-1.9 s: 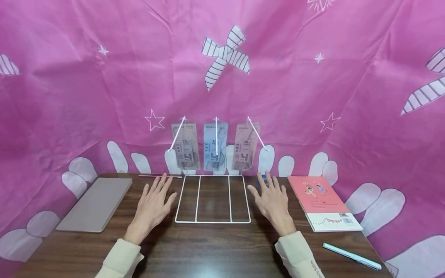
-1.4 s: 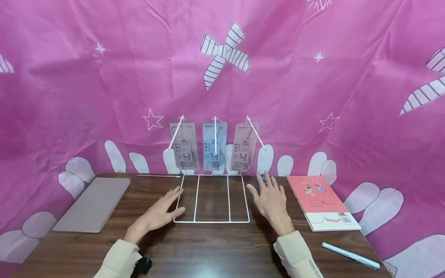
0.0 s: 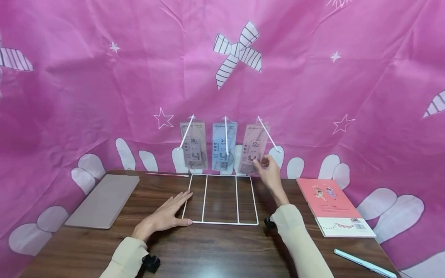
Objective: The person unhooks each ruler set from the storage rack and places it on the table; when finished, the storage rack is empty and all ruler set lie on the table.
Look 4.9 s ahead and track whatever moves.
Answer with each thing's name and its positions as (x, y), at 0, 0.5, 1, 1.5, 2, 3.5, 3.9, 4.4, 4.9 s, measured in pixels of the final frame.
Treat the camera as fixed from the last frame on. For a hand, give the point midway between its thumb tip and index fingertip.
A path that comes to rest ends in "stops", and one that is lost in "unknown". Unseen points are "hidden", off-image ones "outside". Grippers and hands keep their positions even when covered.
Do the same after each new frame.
pink ruler set packet: (253, 149) (253, 154) (257, 161) (261, 168) (267, 176) (281, 193) (283, 200) (274, 214) (274, 223)
right hand: (262, 161) (261, 161) (265, 170) (270, 177) (276, 185) (291, 203) (293, 211) (285, 221) (288, 227)

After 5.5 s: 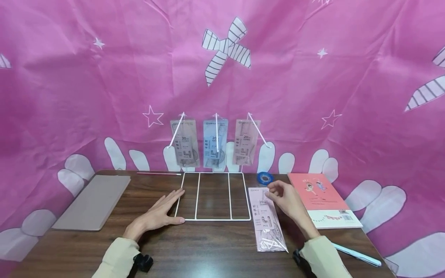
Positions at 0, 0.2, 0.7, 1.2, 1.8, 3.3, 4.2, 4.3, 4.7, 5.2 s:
pink ruler set packet: (246, 142) (246, 142) (243, 143) (240, 142) (247, 148) (259, 172) (265, 183) (265, 184) (270, 189) (286, 195)
right hand: (272, 191) (264, 175) (256, 149) (253, 148) (261, 152) (274, 175) (281, 188) (282, 189) (287, 193) (302, 201)

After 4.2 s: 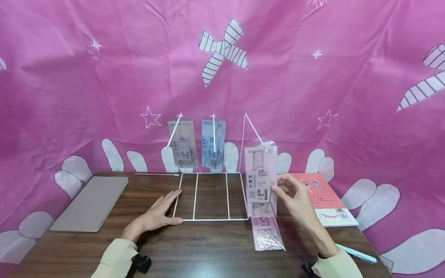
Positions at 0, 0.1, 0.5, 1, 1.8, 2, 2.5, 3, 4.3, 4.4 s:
pink ruler set packet: (261, 181) (261, 183) (266, 187) (282, 193) (290, 216) (292, 216) (286, 213) stops
right hand: (278, 187) (278, 188) (284, 192) (298, 200) (304, 213) (305, 214) (308, 211) (282, 190) (225, 146) (224, 144)

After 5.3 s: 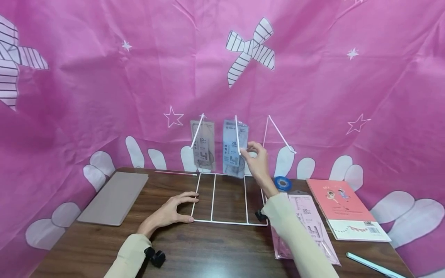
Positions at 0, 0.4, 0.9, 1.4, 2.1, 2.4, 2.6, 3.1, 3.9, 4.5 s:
blue ruler set packet: (235, 151) (236, 159) (237, 165) (239, 172) (242, 181) (243, 182) (244, 184) (244, 186) (243, 189) (219, 223)
right hand: (246, 149) (247, 156) (249, 162) (251, 169) (254, 176) (256, 179) (256, 181) (258, 185) (257, 188) (223, 217)

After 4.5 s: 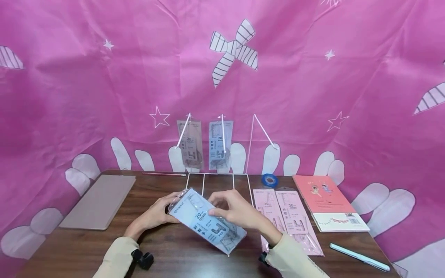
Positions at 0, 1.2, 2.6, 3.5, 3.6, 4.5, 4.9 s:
blue ruler set packet: (207, 221) (192, 245) stops
blue ruler set packet: (220, 145) (220, 145) (213, 142) (212, 145) (213, 146) (217, 157) (217, 161)
right hand: (210, 214) (185, 236) (232, 148) (229, 150) (229, 150) (232, 160) (233, 165)

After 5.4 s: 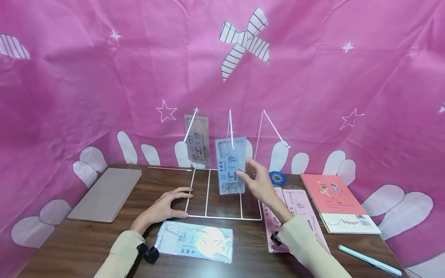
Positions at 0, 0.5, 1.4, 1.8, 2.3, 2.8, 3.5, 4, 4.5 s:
blue ruler set packet: (231, 165) (231, 174) (234, 181) (235, 185) (249, 202) (267, 241) (273, 251) stops
right hand: (241, 169) (242, 177) (244, 184) (246, 187) (262, 203) (278, 238) (277, 245) (271, 233) (257, 212)

